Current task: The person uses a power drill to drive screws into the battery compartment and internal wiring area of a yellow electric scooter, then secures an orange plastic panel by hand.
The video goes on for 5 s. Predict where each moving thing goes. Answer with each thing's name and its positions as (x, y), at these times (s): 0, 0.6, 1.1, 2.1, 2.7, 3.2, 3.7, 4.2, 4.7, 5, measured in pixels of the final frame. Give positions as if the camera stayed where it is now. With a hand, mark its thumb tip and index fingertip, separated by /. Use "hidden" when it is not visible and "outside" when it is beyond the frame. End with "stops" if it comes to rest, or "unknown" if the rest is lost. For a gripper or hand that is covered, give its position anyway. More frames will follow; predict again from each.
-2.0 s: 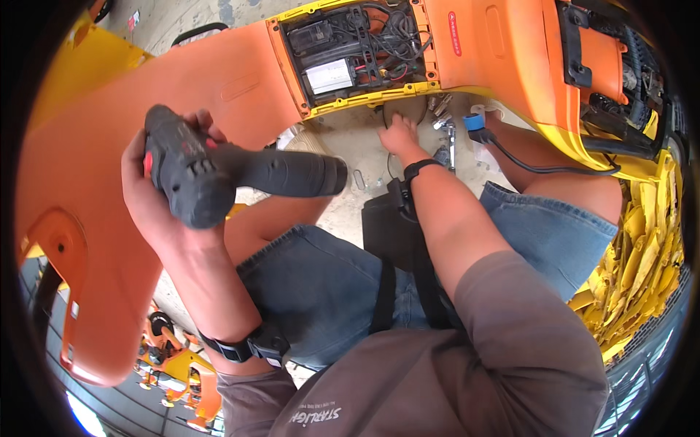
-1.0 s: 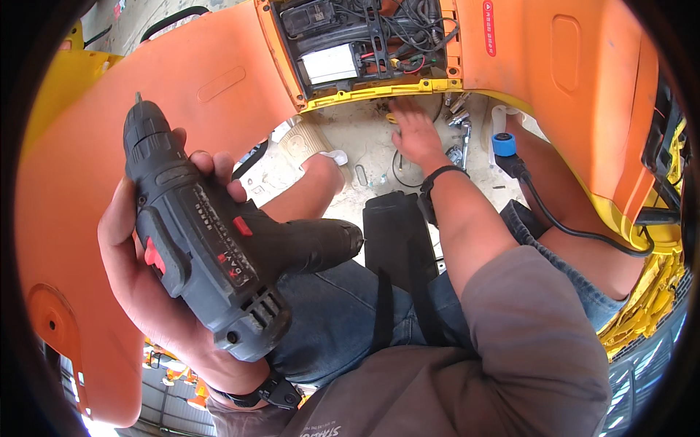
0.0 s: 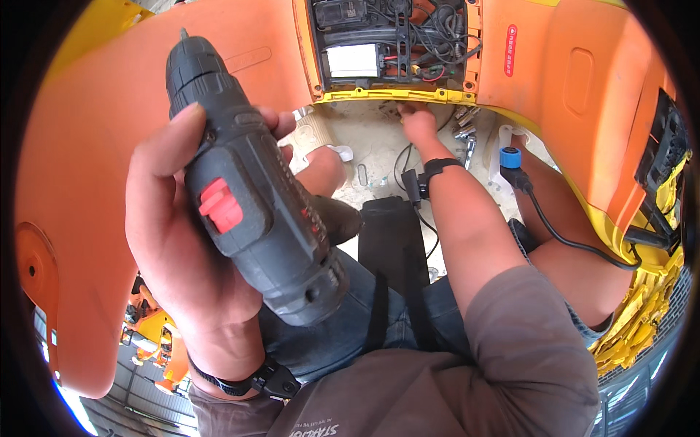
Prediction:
black cordless power drill: (254, 191) (247, 207) (261, 199) (262, 177) (258, 178) (257, 133) (214, 111) (375, 233) (393, 209) (398, 199)
small yellow-handled tool: (403, 118) (401, 118) (392, 138) (392, 122) stops
small dark screw: hidden hidden hidden hidden hidden hidden (610, 377) (575, 107) (547, 71) (531, 93)
left hand: (174, 120)/(245, 90) (164, 151)/(221, 102) (177, 138)/(227, 96) (202, 126)/(240, 87) (201, 131)/(233, 96) (191, 78)/(216, 70) (134, 78)/(163, 58) (440, 265)/(415, 181) (437, 237)/(413, 169) (430, 225)/(406, 169)
right hand: (400, 106)/(404, 105) (406, 124)/(412, 117) (390, 145)/(395, 134) (409, 107)/(417, 105) (405, 108)/(412, 100) (359, 143)/(366, 149) unknown

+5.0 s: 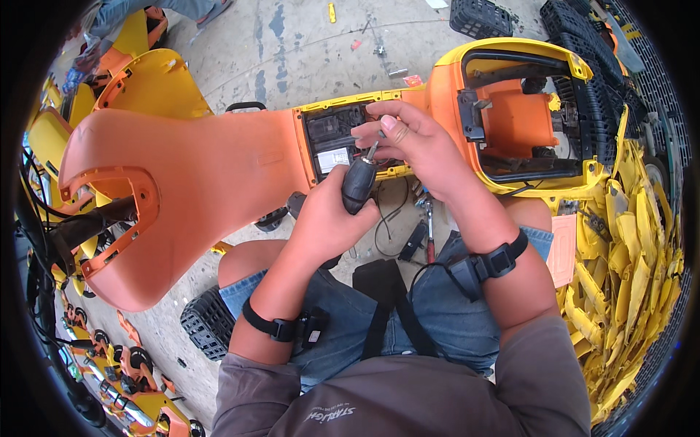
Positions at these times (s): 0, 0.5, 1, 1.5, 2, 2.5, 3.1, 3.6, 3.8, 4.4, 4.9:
black cordless power drill: (354, 197) (358, 200) (353, 200) (355, 197) (354, 197) (342, 196) (364, 182) (379, 180) (372, 178) (367, 219) (387, 220)
small dark screw: (381, 135) (379, 149) (372, 148) (375, 130) (370, 138) hidden hidden hidden (373, 96) (348, 108) hidden
left hand: (370, 204)/(356, 186) (373, 208)/(358, 191) (372, 211)/(360, 193) (374, 203)/(363, 185) (372, 203)/(361, 186) (360, 188)/(349, 186) (378, 177)/(375, 171) (391, 179)/(385, 164) (384, 178)/(383, 162) (334, 102)/(370, 121) (390, 184)/(401, 186)
right hand: (384, 118)/(369, 115) (376, 131)/(365, 136) (370, 136)/(356, 136) (388, 114)/(363, 119) (383, 113)/(372, 134) (356, 131)/(354, 141) (428, 113)/(406, 121) (414, 221)/(421, 169) (380, 226)/(381, 169) (377, 241)/(385, 203) (405, 248)/(410, 211)

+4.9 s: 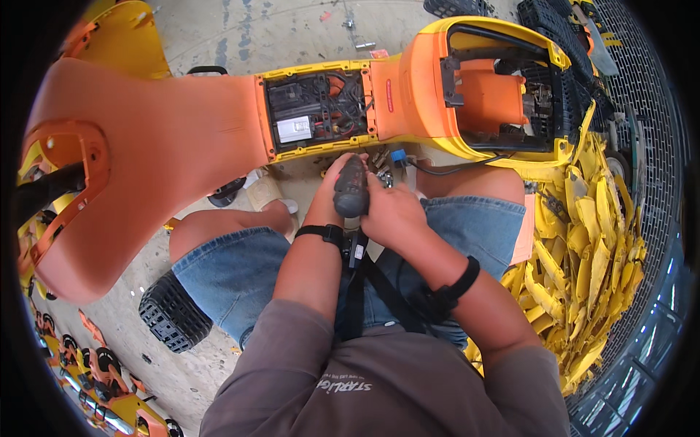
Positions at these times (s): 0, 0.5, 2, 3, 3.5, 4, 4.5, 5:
black cordless power drill: (351, 189) (378, 174) (384, 166) (392, 155) (397, 152) stops
left hand: (354, 153)/(365, 155) (371, 142)/(385, 146) (370, 135)/(382, 141) (368, 131)/(395, 142) (370, 129)/(400, 139) (374, 138)/(401, 145) stops
right hand: (372, 216)/(377, 179) (381, 202)/(390, 180) (382, 188)/(389, 177) (380, 177)/(383, 176) (384, 177)/(386, 174) (381, 173)/(382, 172) stops

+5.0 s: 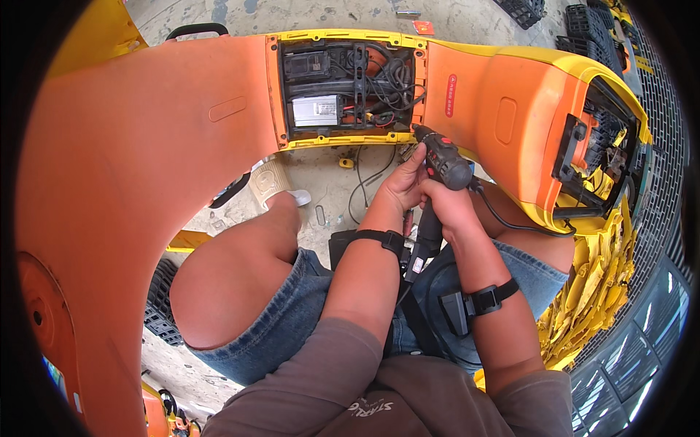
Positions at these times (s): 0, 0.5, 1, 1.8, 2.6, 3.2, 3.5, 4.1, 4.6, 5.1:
black cordless power drill: (445, 158) (446, 159) (444, 158) (445, 158) (444, 158) (443, 158) (443, 157) (440, 158) (408, 141) (418, 111)
left hand: (421, 142)/(446, 146) (421, 143)/(446, 146) (419, 140)/(446, 146) (420, 141)/(445, 144) (419, 140)/(444, 146) (418, 139)/(443, 145) (418, 140)/(444, 146) (416, 138)/(441, 145) (399, 114)/(418, 135) (448, 182)/(422, 104)
right hand: (423, 186)/(422, 184) (422, 186)/(422, 185) (422, 186)/(422, 185) (422, 184)/(422, 184) (420, 185)/(420, 183) (420, 184)/(420, 183) (420, 183)/(419, 182) (416, 183)/(415, 178) (389, 167)/(404, 148) (455, 206)/(451, 154)

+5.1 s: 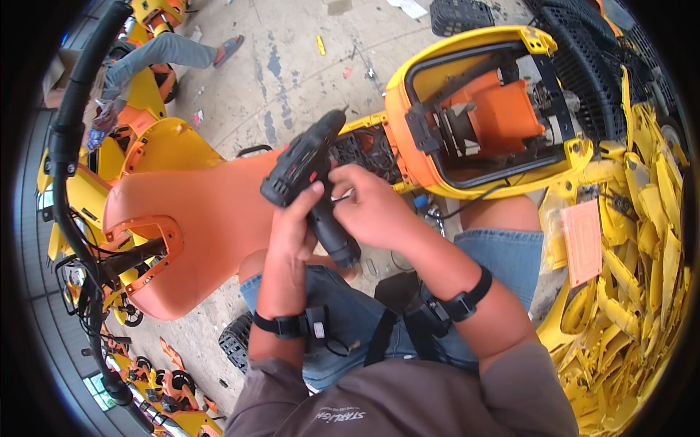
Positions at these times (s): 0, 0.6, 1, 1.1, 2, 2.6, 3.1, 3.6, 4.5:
black cordless power drill: (305, 164) (286, 208) (281, 209) (280, 208) (284, 213) stops
left hand: (323, 186)/(322, 159) (289, 259)/(294, 201) (287, 257)/(292, 200) (287, 257)/(296, 203) (294, 257)/(300, 207) (300, 256)/(302, 222) (302, 253)/(304, 223) (293, 260)/(302, 215) (297, 255)/(304, 209)
right hand: (343, 198)/(336, 175) (370, 148)/(372, 130) (365, 143)/(363, 126) (363, 144)/(361, 125) (365, 144)/(359, 129) (369, 148)/(362, 139) (373, 144)/(361, 140) (368, 142)/(359, 137) (370, 132)/(357, 127)

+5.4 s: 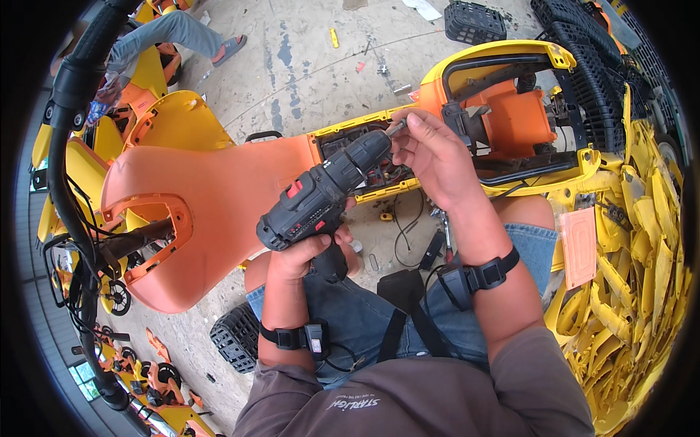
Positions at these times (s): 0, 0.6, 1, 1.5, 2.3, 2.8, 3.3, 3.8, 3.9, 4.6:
black cordless power drill: (317, 197) (318, 197) (316, 196) (318, 175) (361, 154) (364, 150) (368, 146) (376, 124) (375, 121) (378, 129)
left hand: (326, 244)/(335, 193) (327, 243)/(335, 193) (326, 242)/(333, 193) (326, 210)/(335, 175) (368, 173)/(373, 159) (370, 168)/(375, 154) (377, 163)/(380, 153) (382, 141)/(383, 135) (382, 138)/(382, 135) (386, 145)/(385, 142)
right hand: (415, 118)/(394, 117) (424, 110)/(395, 116) (447, 101)/(431, 98) (505, 92)/(496, 81) (497, 111)/(475, 110) (490, 117)/(471, 111) (487, 118)/(470, 110) (484, 115)/(470, 109) (484, 113)/(469, 108) (416, 169)/(411, 169)

